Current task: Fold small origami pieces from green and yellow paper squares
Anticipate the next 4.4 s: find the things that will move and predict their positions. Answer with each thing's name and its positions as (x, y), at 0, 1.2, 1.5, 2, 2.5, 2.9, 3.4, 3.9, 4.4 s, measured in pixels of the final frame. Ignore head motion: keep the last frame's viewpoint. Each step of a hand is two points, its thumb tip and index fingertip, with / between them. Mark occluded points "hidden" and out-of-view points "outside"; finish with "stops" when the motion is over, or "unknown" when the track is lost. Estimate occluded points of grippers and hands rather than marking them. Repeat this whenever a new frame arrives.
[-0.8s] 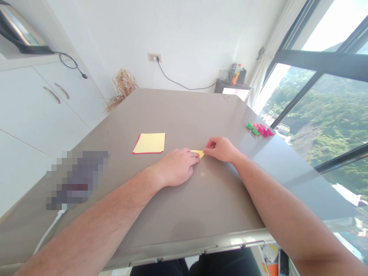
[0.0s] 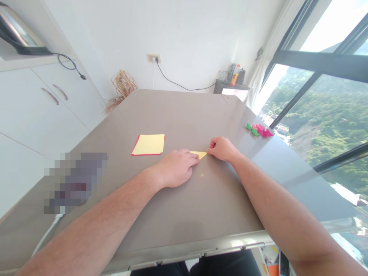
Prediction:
folded yellow origami paper: (199, 155) (198, 157) (195, 158) (197, 156) (190, 152) (190, 154) (192, 158) (190, 146) (188, 144)
left hand: (190, 166)/(200, 166) (182, 166)/(195, 161) (184, 164)/(196, 157) (189, 159)/(198, 145) (185, 150)/(185, 144) (184, 153)/(184, 147) (187, 156)/(185, 155) (185, 147)/(183, 138) (190, 144)/(182, 130)
right hand: (209, 152)/(211, 151) (194, 164)/(205, 157) (197, 159)/(206, 156) (208, 148)/(210, 149) (196, 152)/(198, 148) (194, 155)/(196, 152) (195, 157)/(196, 155) (196, 148)/(198, 147) (193, 145)/(198, 146)

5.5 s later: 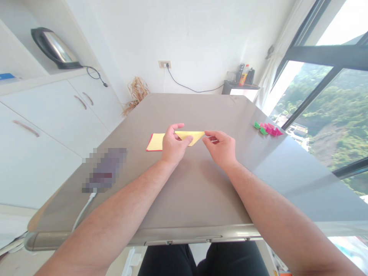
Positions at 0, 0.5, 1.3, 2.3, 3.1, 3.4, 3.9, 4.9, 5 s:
folded yellow origami paper: (191, 137) (193, 137) (195, 140) (193, 138) (194, 140) (192, 139) (192, 139) (199, 143) (200, 144)
left hand: (192, 137)/(183, 126) (194, 137)/(190, 131) (195, 139)/(192, 133) (196, 138)/(187, 133) (201, 140)/(202, 139) (201, 140)/(201, 138) (199, 138)/(199, 137) (199, 140)/(199, 140) (200, 141)/(200, 142)
right hand: (206, 139)/(204, 134) (206, 138)/(203, 134) (202, 138)/(204, 136) (206, 139)/(201, 138) (207, 139)/(202, 139) (205, 140)/(199, 141) stops

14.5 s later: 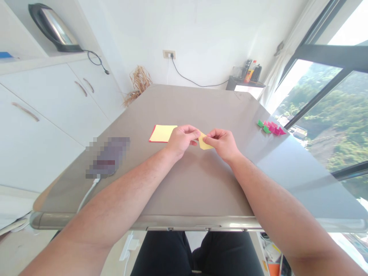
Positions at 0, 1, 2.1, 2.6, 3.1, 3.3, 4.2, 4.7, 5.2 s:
folded yellow origami paper: (204, 141) (195, 131) (203, 138) (203, 141) (204, 139) stops
left hand: (200, 132)/(197, 134) (191, 124)/(189, 129) (202, 132)/(200, 132) (204, 135)/(202, 134) (201, 136)/(200, 133) (200, 136)/(200, 133) (200, 135)/(200, 132) (198, 133)/(200, 129) (196, 132)/(201, 129)
right hand: (204, 139)/(208, 141) (211, 134)/(210, 133) (207, 135)/(204, 134) (205, 137)/(204, 138) (209, 138)/(208, 136) (209, 136)/(207, 134) (209, 136)/(206, 132) (212, 135)/(208, 131) (210, 136)/(205, 131)

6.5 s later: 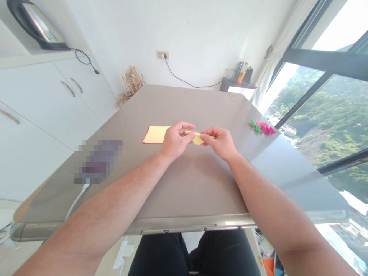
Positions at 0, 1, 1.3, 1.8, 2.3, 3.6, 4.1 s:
left hand: (197, 134)/(194, 129) (201, 138)/(197, 137) (201, 137)/(197, 137) (200, 135)/(197, 137) (199, 137)/(195, 138) stops

